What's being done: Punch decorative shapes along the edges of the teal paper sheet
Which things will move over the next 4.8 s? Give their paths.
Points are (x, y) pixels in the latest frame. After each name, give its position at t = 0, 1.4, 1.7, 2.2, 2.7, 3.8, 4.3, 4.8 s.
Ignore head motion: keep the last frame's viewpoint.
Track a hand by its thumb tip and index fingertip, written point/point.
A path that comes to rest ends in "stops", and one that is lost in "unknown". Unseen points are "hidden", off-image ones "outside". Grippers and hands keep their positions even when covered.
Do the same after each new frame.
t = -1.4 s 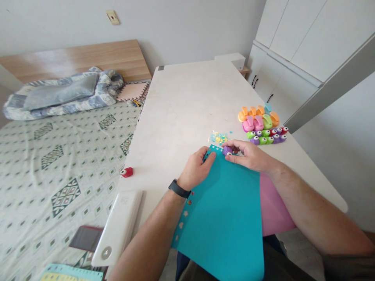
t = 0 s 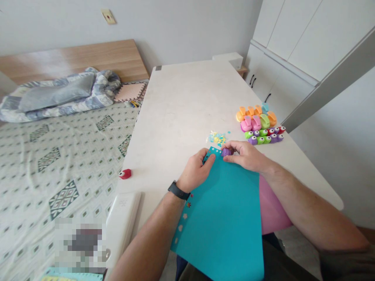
small purple craft punch: (226, 152) (224, 155) (225, 150) (229, 141) (228, 143) (233, 135) (295, 129) (287, 136)
left hand: (216, 155)/(214, 161) (228, 164)/(222, 159) (220, 161)/(214, 166) (216, 158)/(210, 168) (223, 165)/(228, 163) (220, 160)/(221, 161) (218, 160)/(214, 167) (216, 159)/(212, 168)
right hand: (223, 159)/(220, 153) (223, 163)/(218, 157) (223, 157)/(220, 151) (231, 138)/(225, 140) (231, 138)/(225, 146) (234, 136)/(230, 131) (291, 134)/(295, 125) (286, 141)/(288, 131)

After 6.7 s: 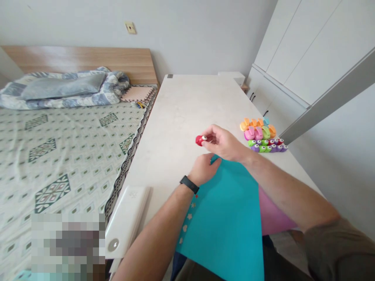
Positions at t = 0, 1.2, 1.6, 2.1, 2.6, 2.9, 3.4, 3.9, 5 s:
small red craft punch: (200, 140) (234, 151) (234, 151) (233, 153) (233, 156) stops
right hand: (202, 144)/(201, 139) (234, 159)/(231, 149) (234, 158)/(231, 148) (234, 160)/(230, 150) (232, 163)/(227, 153) (232, 162)/(227, 153) (231, 164)/(227, 155) (231, 163)/(226, 155) (231, 163)/(228, 158)

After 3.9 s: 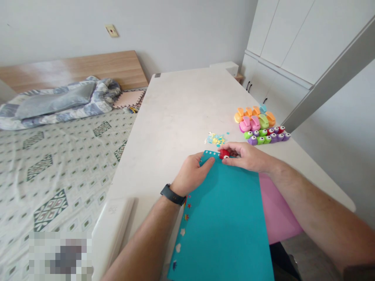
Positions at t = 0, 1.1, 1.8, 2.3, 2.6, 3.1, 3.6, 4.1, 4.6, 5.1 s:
left hand: (217, 159)/(214, 167) (216, 159)/(213, 169) (217, 159)/(213, 169) (218, 161)/(215, 169) (227, 166)/(220, 156) (228, 167)/(220, 158) (227, 167)/(219, 157) (216, 162)/(213, 165) (215, 159)/(213, 166) (216, 158)/(212, 168)
right hand: (223, 163)/(218, 153) (223, 162)/(220, 156) (223, 163)/(220, 157) (223, 163)/(220, 158) (223, 164)/(219, 161) (222, 165)/(217, 163) (221, 165)/(217, 160) (222, 159)/(219, 153) (222, 158)/(218, 151) (222, 156)/(217, 149)

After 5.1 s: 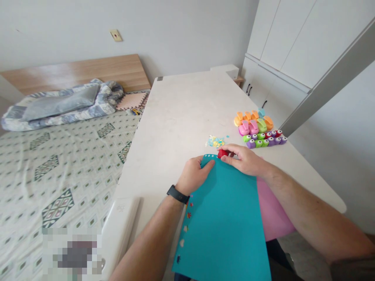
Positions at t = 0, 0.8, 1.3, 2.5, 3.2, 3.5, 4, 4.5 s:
teal paper sheet: (222, 218) (222, 217) (223, 213) (225, 206) (226, 208) (226, 209) (224, 208) (223, 209)
small red craft punch: (223, 154) (225, 146) (233, 140) (269, 155) hidden hidden hidden hidden
left hand: (216, 161)/(212, 170) (214, 161)/(211, 170) (212, 157)/(210, 164) (207, 151)/(209, 160) (213, 158)/(213, 158) (214, 160)/(213, 159) stops
right hand: (221, 159)/(217, 152) (224, 148)/(220, 145) (230, 143)/(230, 136) (266, 157)/(264, 152) (240, 145)/(235, 142) (220, 149)/(213, 149) (220, 146)/(218, 152) (224, 154)/(216, 153)

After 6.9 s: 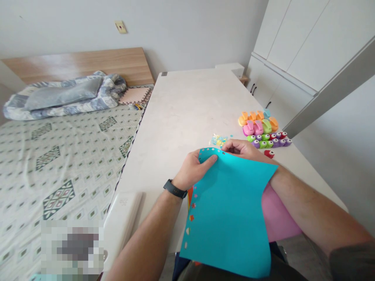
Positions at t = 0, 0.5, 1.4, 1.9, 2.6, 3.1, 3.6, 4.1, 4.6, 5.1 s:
orange lever craft punch: (242, 120) (242, 120) (242, 120) (242, 120) (242, 120) (242, 120) (243, 120) (236, 106) (227, 141) (224, 144)
left hand: (219, 157)/(217, 161) (218, 156)/(216, 162) (218, 155)/(216, 155) (217, 154)/(215, 154) (214, 153)/(213, 154) stops
right hand: (224, 158)/(222, 155) (225, 159)/(222, 153) (222, 157)/(222, 156) (222, 149)/(223, 149) (235, 130)/(233, 132) (258, 114)/(259, 112) (238, 116)/(245, 113) (234, 104)/(240, 104) (225, 137)/(224, 134) (222, 146)/(222, 138)

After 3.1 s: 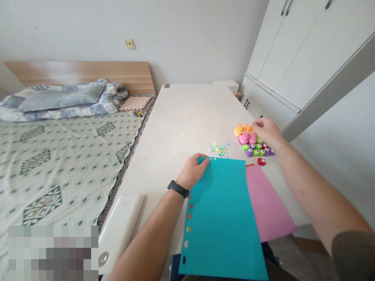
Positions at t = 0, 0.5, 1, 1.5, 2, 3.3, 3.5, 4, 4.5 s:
orange lever craft punch: (238, 131) (238, 130) (232, 118) (226, 148) (223, 150) (223, 162) stops
right hand: (251, 126)/(252, 124) (234, 126)/(240, 124) (231, 117)/(236, 117) (224, 143)/(223, 142) (221, 151)/(221, 145) (224, 161)/(219, 157) stops

